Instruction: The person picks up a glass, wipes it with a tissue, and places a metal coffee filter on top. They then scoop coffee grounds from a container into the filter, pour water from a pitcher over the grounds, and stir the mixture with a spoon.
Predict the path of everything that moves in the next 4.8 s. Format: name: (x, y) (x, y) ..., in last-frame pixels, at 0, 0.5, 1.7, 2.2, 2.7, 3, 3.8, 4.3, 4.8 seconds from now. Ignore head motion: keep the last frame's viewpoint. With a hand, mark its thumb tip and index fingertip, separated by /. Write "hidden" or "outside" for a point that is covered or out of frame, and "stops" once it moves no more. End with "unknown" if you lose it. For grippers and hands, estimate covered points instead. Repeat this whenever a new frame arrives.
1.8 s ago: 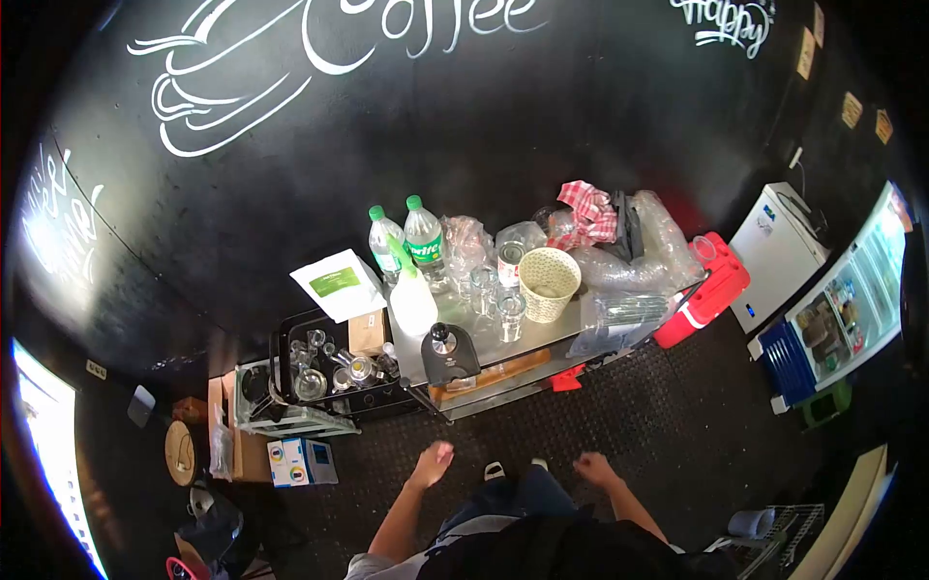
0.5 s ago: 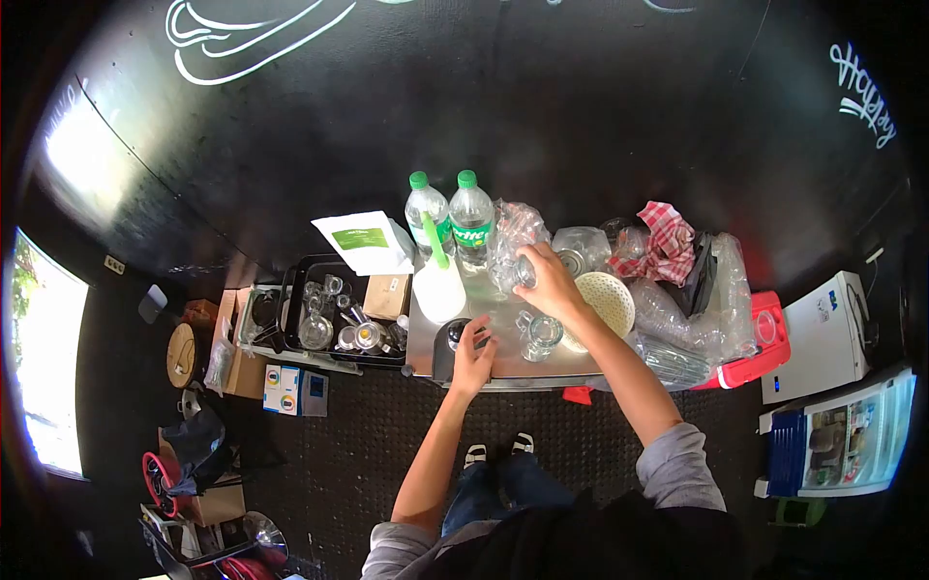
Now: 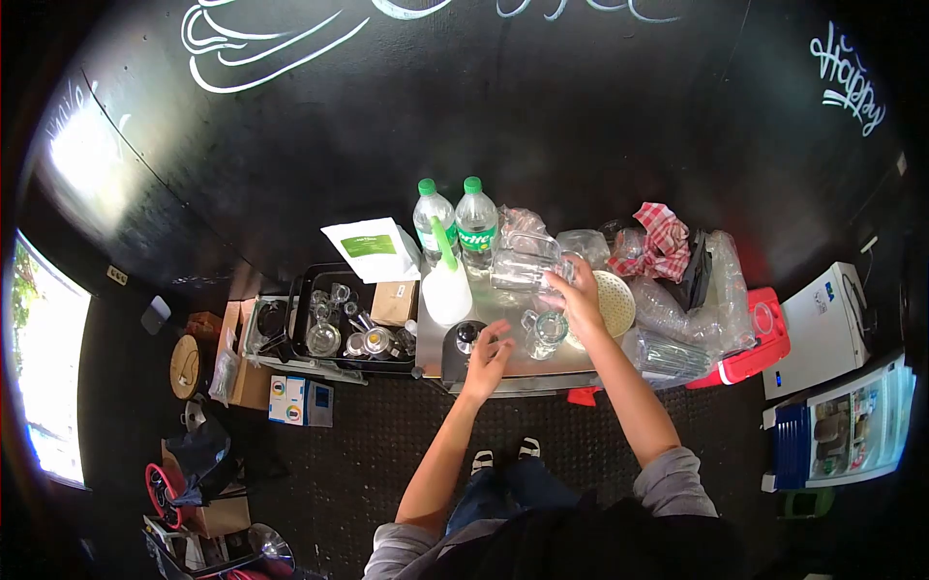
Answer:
clear glass mug: (523, 262) (491, 313) (630, 555) outside hidden hidden hidden hidden hidden
left hand: (511, 339)/(502, 319) (514, 332)/(487, 310) outside/(653, 540) outside unknown
right hand: (542, 276)/(556, 258) (512, 356)/(522, 331) outside outside unknown

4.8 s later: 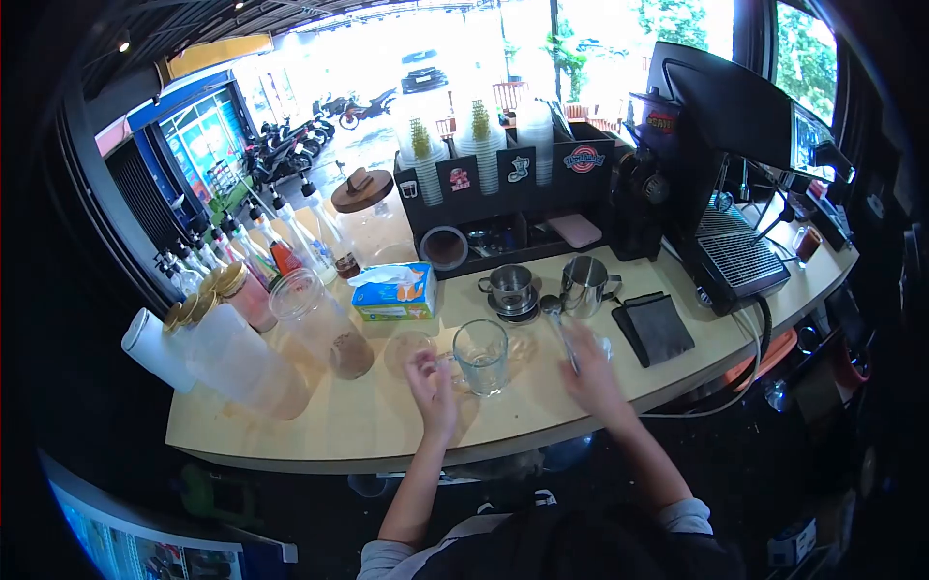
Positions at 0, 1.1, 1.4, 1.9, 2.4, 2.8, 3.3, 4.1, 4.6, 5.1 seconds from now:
clear glass mug: (480, 357) (474, 366) (482, 348) (478, 359) (477, 370) (489, 361) (483, 387) (491, 366) (485, 385) (486, 384)
crumpled white tissue: (604, 348) (510, 364) (477, 369) (486, 358) (489, 374) (494, 368) (474, 367) (490, 376) (501, 362) (476, 330)
left hand: (442, 357)/(436, 358) (506, 370)/(473, 343) (496, 369)/(467, 341) (508, 381)/(468, 344) (503, 388)/(470, 335) (510, 389)/(475, 334) (504, 395)/(490, 351) (511, 396)/(491, 333) (495, 409)/(488, 339) (440, 346)/(494, 334)
right hand: (566, 360)/(566, 326) (467, 354)/(451, 342) (507, 390)/(488, 378) (506, 377)/(488, 364) (513, 379)/(496, 379) (505, 363)/(486, 372) (513, 381)/(483, 367) (531, 359)/(497, 356) (524, 348)/(496, 353) (506, 360)/(484, 343)

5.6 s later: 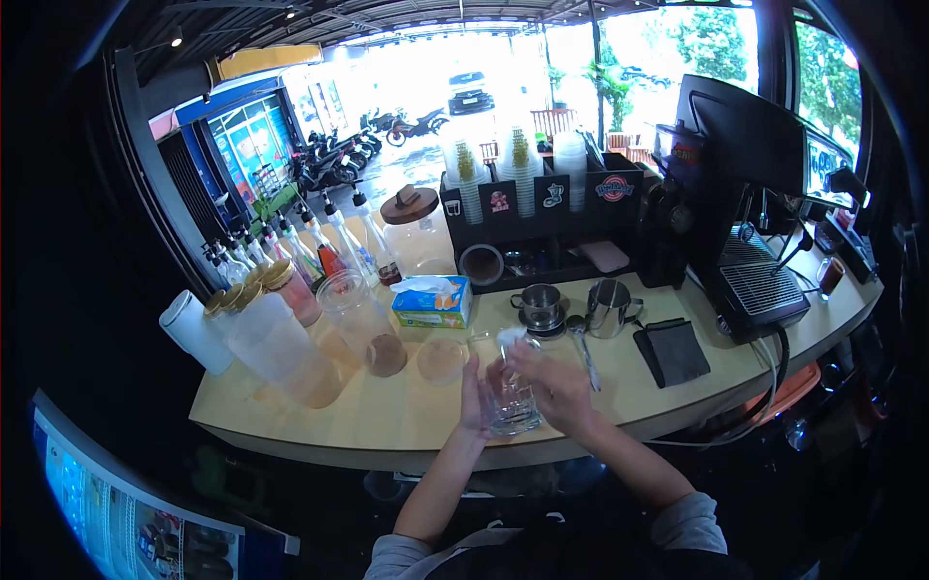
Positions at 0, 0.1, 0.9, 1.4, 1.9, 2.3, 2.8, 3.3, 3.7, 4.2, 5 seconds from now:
clear glass mug: (505, 386) (503, 385) (502, 395) (492, 401) (505, 393) (498, 409) (494, 405) (487, 378) (475, 364) (484, 372) (494, 363)
crumpled white tissue: (511, 338) (512, 347) (518, 340) (520, 337) (517, 338) (519, 388) (508, 366) (507, 383) (527, 377) (574, 394) (618, 380)
left hand: (463, 350)/(517, 341) (463, 351)/(515, 342) (466, 371)/(506, 347) (450, 378)/(515, 362) (471, 379)/(497, 344) (480, 404)/(516, 363) (465, 393)/(502, 355) (452, 355)/(479, 330) (458, 350)/(451, 331) (516, 371)/(449, 351) (525, 362)/(468, 351)
right hand: (535, 369)/(516, 351) (532, 376)/(513, 360) (534, 346)/(521, 327) (530, 342)/(516, 338) (535, 349)/(527, 336) (540, 382)/(518, 380) (516, 368)/(505, 358) (519, 391)/(508, 378) (536, 392)/(526, 381) (580, 389)/(576, 382) (628, 374)/(629, 373)

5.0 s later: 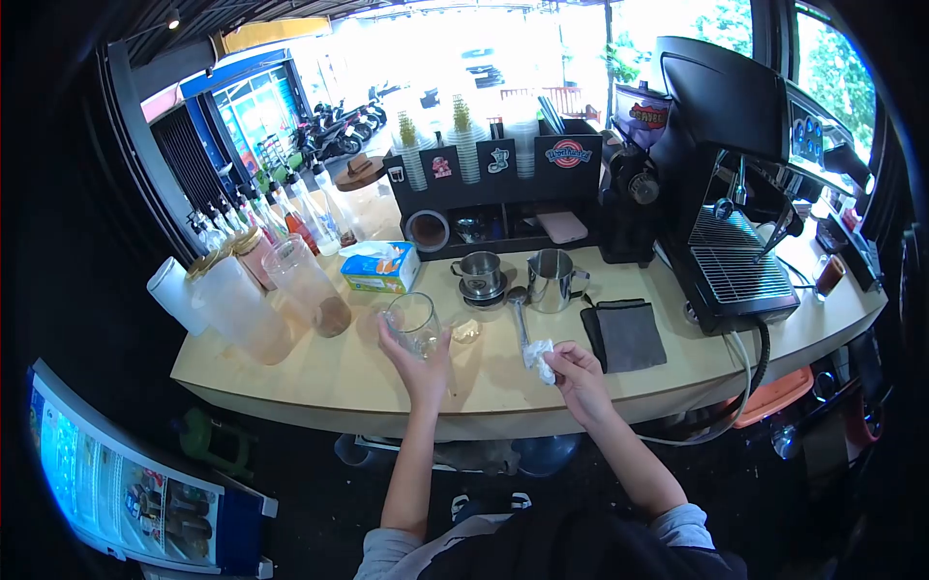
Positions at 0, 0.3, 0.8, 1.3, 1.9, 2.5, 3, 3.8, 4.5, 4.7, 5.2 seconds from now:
crumpled white tissue: (539, 358) (531, 363) (559, 363) (554, 369) (547, 355) (548, 373) (545, 366) hidden hidden hidden (559, 332)
metal coffee filter: (480, 275) (480, 275) (480, 275) (480, 275) (480, 275) (480, 275) (480, 275) (480, 275) (475, 275) (471, 273) (444, 246)
left hand: (443, 329)/(384, 314) (531, 374)/(515, 357) (535, 358)/(532, 348) (549, 360)/(538, 334) (528, 353)/(518, 332) (530, 360)/(530, 338) (548, 366)/(540, 347) (471, 362)/(459, 342) (390, 325)/(380, 298) (391, 322)/(387, 307) (390, 320)/(389, 309)
right hand: (550, 353)/(552, 351) (539, 360)/(544, 356) (570, 360)/(568, 350) (565, 365)/(562, 358) (569, 359)/(571, 343) (567, 363)/(560, 368) (548, 379)/(557, 357) (535, 313)/(537, 300) (464, 281)/(479, 237) (464, 282)/(474, 236) (440, 261)/(450, 204)

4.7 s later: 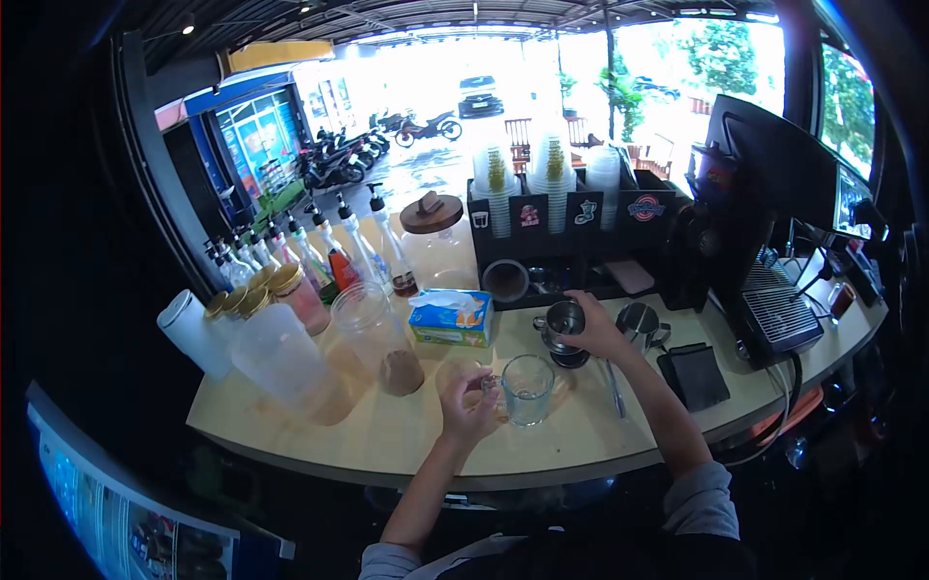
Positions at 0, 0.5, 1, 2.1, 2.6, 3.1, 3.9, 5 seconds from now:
metal coffee filter: (565, 328) (570, 309) (530, 344) (529, 368) (517, 382) stops
clear container of coffee grounds: (379, 339) (379, 339) (379, 339) (379, 339) (379, 339) (381, 331) (400, 375) (403, 356)
left hand: (494, 383)/(486, 367) (491, 381)/(488, 369) (491, 380)/(486, 373) (489, 381)/(485, 375) (456, 384)/(441, 370) (410, 372)/(365, 334) (421, 384)/(365, 352) (419, 378)/(364, 345)
right hand: (560, 337)/(568, 290) (567, 325)/(576, 265) (532, 367)/(532, 291) (525, 393)/(526, 324) (509, 381)/(503, 318) (409, 367)/(391, 331) (416, 338)/(396, 333) (397, 383)/(395, 370)

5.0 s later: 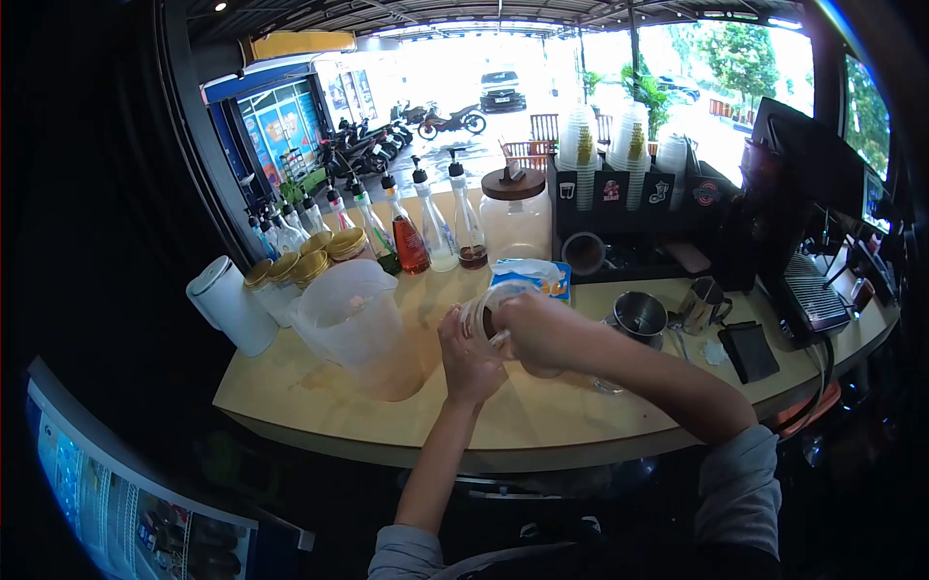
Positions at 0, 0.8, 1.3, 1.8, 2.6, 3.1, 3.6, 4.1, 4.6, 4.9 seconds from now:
clear container of coffee grounds: (491, 322) (502, 306) (504, 307) (505, 309) (499, 313) (495, 310) (473, 301) stops
white plastic spoon: (498, 338) (524, 318) (526, 317) (524, 317) (528, 322) (550, 280) (671, 287) (677, 290) stops
right hand: (509, 342)/(503, 329) (568, 296)/(559, 293) (567, 296)/(557, 292) (566, 296)/(555, 292) (574, 300)/(568, 298) (607, 271)/(602, 272) (706, 286)/(706, 287) (709, 294)/(711, 290) stops

